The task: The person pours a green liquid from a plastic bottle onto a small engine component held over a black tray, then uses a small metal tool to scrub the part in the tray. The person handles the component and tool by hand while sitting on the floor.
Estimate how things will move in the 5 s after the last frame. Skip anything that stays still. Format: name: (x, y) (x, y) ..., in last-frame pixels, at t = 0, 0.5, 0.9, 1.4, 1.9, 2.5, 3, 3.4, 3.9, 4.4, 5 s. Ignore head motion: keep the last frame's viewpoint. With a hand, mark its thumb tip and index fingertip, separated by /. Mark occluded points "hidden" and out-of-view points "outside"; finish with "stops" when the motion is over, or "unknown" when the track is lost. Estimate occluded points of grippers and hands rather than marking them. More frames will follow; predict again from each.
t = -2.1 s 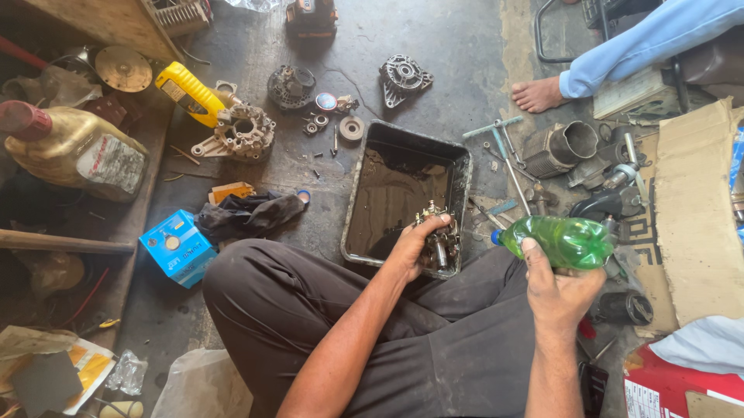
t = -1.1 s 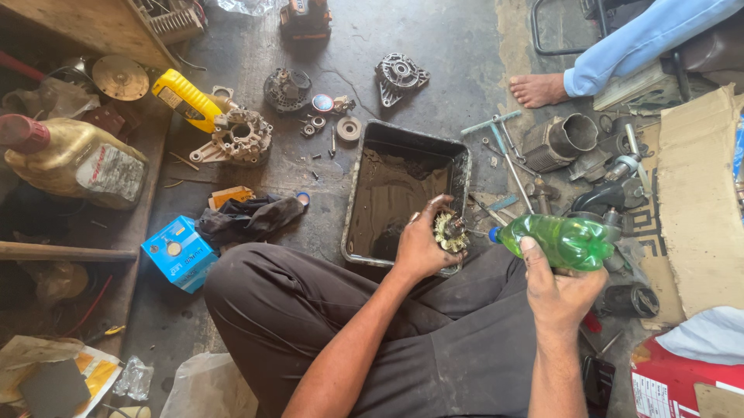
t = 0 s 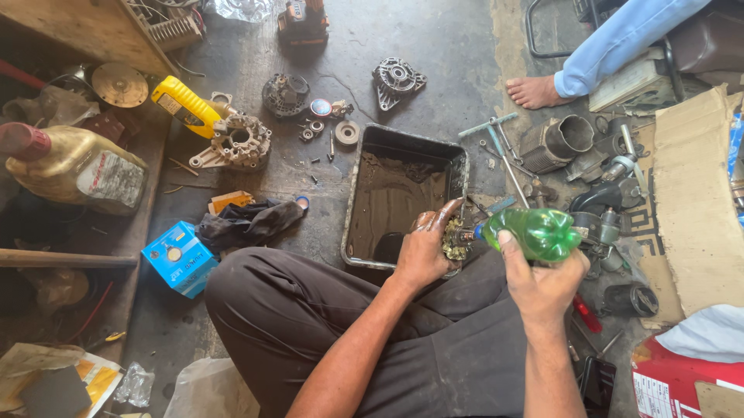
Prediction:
green plastic bottle with blue cap: (532, 233) (543, 239) (538, 243) (542, 244) (553, 238) (541, 240) (546, 230) (517, 219) (482, 239) (467, 228) (493, 152)
metal alternator rotor with shaft: (456, 238) (453, 235) (453, 235) (453, 235) (453, 236) (452, 238) (456, 240) (421, 222) (369, 134) (353, 124) (388, 74)
left hand: (458, 265)/(457, 197) (459, 259)/(451, 194) (460, 259)/(452, 195) (460, 257)/(452, 194) (458, 262)/(452, 197) (459, 263)/(453, 197) (468, 260)/(455, 197) (436, 235)/(413, 170) (364, 138)/(382, 89) (357, 122)/(339, 69) (300, 165)/(285, 161)
right hand: (507, 235)/(519, 224) (519, 241)/(533, 229) (514, 244)/(530, 234) (517, 246)/(532, 235) (524, 238)/(539, 226) (514, 241)/(531, 229) (534, 232)/(538, 228) (531, 223)/(510, 220) (498, 246)/(479, 244) (479, 232)/(458, 234) (500, 151)/(486, 152)

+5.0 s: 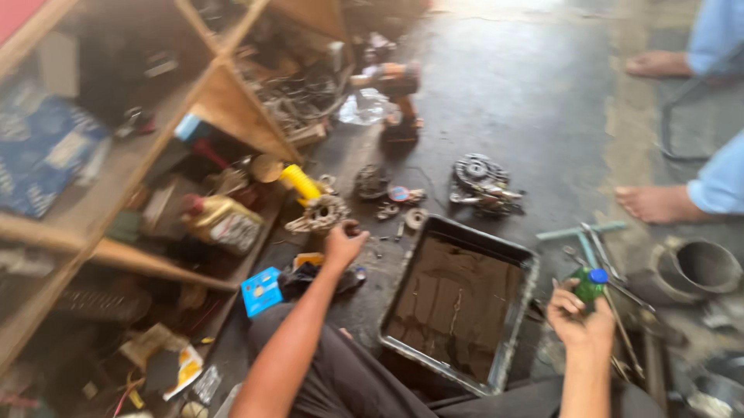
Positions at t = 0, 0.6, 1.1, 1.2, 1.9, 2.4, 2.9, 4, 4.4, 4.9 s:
green plastic bottle with blue cap: (586, 288) (596, 272) (569, 266) stops
round metal pulley: (416, 219) (416, 219) (416, 219) (416, 219) (416, 219) (407, 187) (432, 277) (436, 280) (443, 280) (451, 280)
thin scrubbing brush: (548, 391) (548, 391) (548, 391) (548, 391) (548, 391) (548, 391) hidden (555, 328) (517, 336) (491, 332)
left hand: (366, 233)/(354, 223) (398, 204)/(382, 186) (354, 147)/(349, 122) (352, 140)/(350, 121) (400, 172)/(408, 152) (401, 196)/(402, 176) (426, 300)/(429, 258) (420, 275)/(437, 252) (428, 279)/(456, 263) (436, 295)/(453, 257)
right hand: (597, 285)/(577, 282) (601, 281)/(582, 272) (602, 311)/(581, 296) (597, 314)/(577, 299) (588, 311)/(572, 300) (575, 301)/(570, 294) (538, 293)/(544, 287) (538, 316)/(558, 316) (507, 343)/(521, 335) (473, 334)/(477, 325)

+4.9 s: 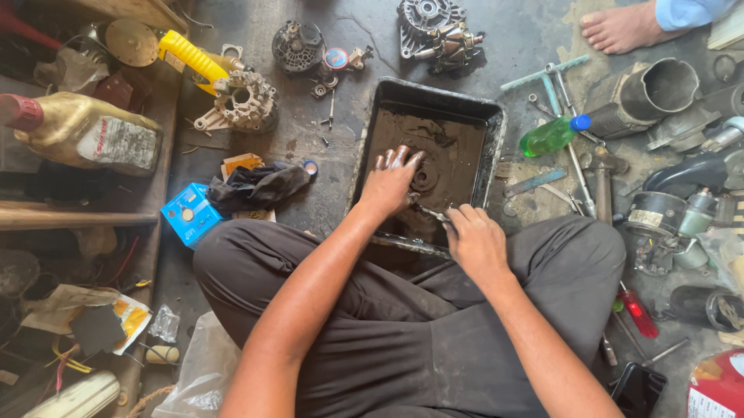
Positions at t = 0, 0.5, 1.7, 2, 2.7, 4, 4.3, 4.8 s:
round metal pulley: (422, 178) (420, 183) (419, 185) (415, 185) (413, 184) (410, 187) (414, 185) (416, 183)
thin scrubbing brush: (437, 216) (440, 192) (440, 179) (448, 172) (425, 190) (421, 189) (438, 194) (426, 180)
left hand: (410, 197)/(418, 153) (407, 172)/(425, 159) (409, 169)/(425, 161) (407, 182)/(411, 149) (403, 175)/(408, 158) (401, 175)/(404, 157) (415, 182)/(414, 136) (407, 174)/(409, 157)
right hand: (446, 225)/(449, 215) (455, 211)/(456, 199) (442, 197)/(440, 189) (459, 197)/(461, 191) (433, 205)/(427, 191) (439, 205)/(431, 194) (455, 212)/(453, 199) (443, 198)/(437, 183)

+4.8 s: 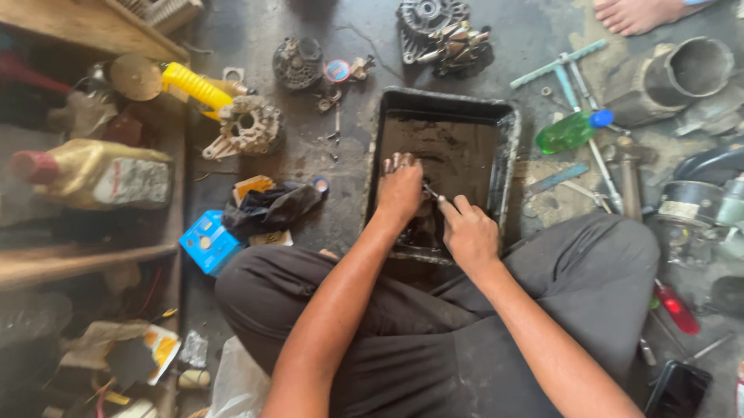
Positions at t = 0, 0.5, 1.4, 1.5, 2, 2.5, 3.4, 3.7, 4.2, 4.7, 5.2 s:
round metal pulley: (425, 195) (426, 196) hidden hidden hidden (431, 196) (434, 179) (432, 170) (426, 187) stops
thin scrubbing brush: (435, 195) (440, 189) (439, 232) (439, 236) (446, 205) (445, 199) (445, 207) (460, 198) (442, 188) (442, 192) (429, 197)
left hand: (416, 187)/(416, 169) (410, 184)/(413, 169) (408, 277)/(408, 267) (424, 215)/(426, 207) (429, 193)/(426, 178) (430, 197)/(428, 172) (435, 185)/(434, 157) (430, 181)/(426, 151) (420, 188)/(424, 155) (415, 189)/(425, 161) (411, 182)/(422, 165)
right hand: (454, 212)/(447, 197) (452, 208)/(447, 197) (440, 282)/(435, 273) (458, 258)/(453, 252) (458, 232)/(453, 213) (454, 231)/(453, 210) (457, 227)/(453, 214) (467, 221)/(468, 211) (452, 212)/(450, 201) (451, 215)/(448, 204) (439, 218)/(435, 208)

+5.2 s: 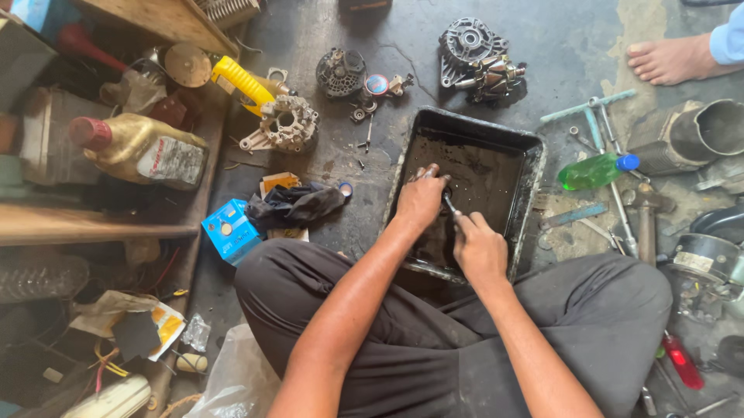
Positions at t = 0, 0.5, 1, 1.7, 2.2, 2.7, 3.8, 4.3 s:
round metal pulley: (444, 197) (446, 196) (449, 201) (450, 207) (441, 210) (445, 213) stops
thin scrubbing brush: (452, 208) (456, 218) (458, 222) (465, 212) (473, 213) (456, 215) (475, 236) (460, 216)
left hand: (434, 193)/(446, 178) (436, 204)/(448, 178) (436, 202)/(452, 181) (440, 194)/(457, 186) (443, 214)/(438, 174) stops
right hand: (460, 229)/(457, 219) (466, 236)/(463, 227) (468, 239)/(465, 226) (463, 230)/(459, 220) (475, 236)/(476, 225) (462, 233)/(459, 220) (479, 252)/(477, 241) (468, 241)/(466, 232)

